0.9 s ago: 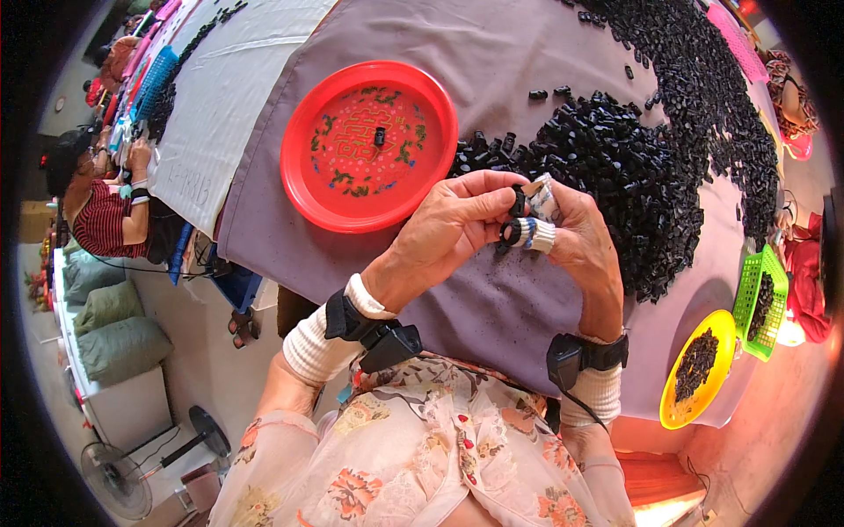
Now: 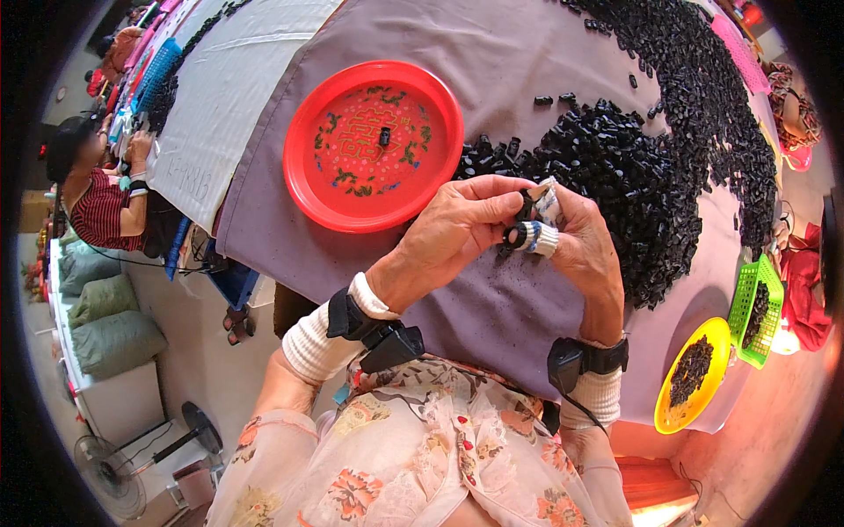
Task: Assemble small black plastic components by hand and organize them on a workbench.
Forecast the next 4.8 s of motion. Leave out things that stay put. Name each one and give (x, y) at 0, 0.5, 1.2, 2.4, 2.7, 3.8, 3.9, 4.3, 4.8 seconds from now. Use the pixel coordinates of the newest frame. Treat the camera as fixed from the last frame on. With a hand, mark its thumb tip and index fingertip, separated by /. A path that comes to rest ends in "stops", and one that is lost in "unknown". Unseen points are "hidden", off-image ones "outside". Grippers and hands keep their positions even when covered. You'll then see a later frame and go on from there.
small black plastic component: (525, 204) (523, 208) (522, 206) (391, 154) stops
small metal trimming blade: (537, 192) (532, 198) (532, 194) (587, 191) (584, 192) (528, 192) (528, 194) (527, 198) (531, 190)
left hand: (508, 195)/(530, 183) (508, 196)/(527, 188) (505, 194)/(523, 186) (508, 252)/(502, 240) (514, 249)/(513, 233) (497, 189)/(516, 185) (499, 189)/(516, 184) (501, 193)/(522, 187) (503, 188)/(524, 182)
right hand: (510, 229)/(525, 213) (510, 233)/(524, 220) (510, 233)/(521, 214) (565, 211)/(565, 202) (561, 208)/(568, 216) (509, 234)/(522, 219) (509, 233)/(522, 220) (506, 234)/(519, 223) (507, 232)/(525, 216)

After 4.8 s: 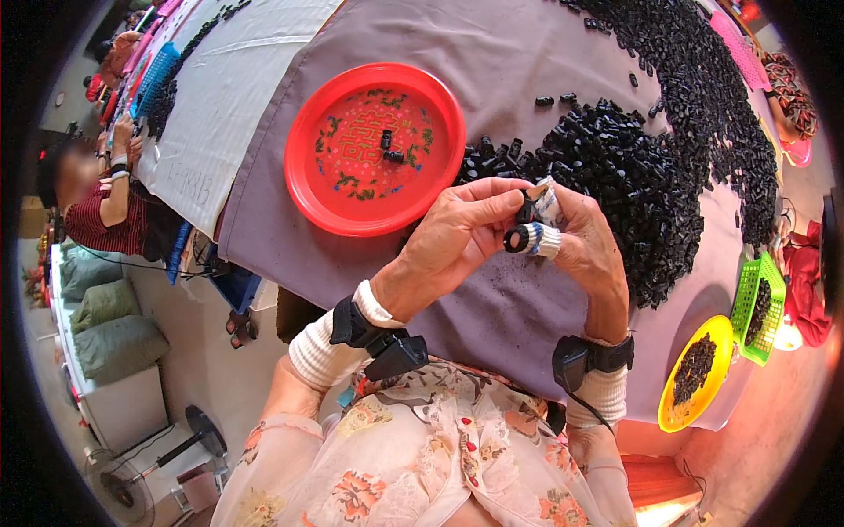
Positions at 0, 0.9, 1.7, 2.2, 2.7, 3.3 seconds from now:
small metal trimming blade: (535, 192) (555, 183) (556, 185) (558, 186) (564, 188) (553, 198)
left hand: (508, 191)/(528, 185) (501, 186)/(517, 180) (501, 188)/(526, 179) (516, 199)/(535, 184) (512, 210)/(525, 188) (496, 207)/(513, 186)
right hand: (512, 235)/(529, 218) (520, 225)/(531, 201) (525, 216)/(530, 197) (531, 213)/(533, 194) (533, 217)/(535, 199) (523, 225)/(522, 205)

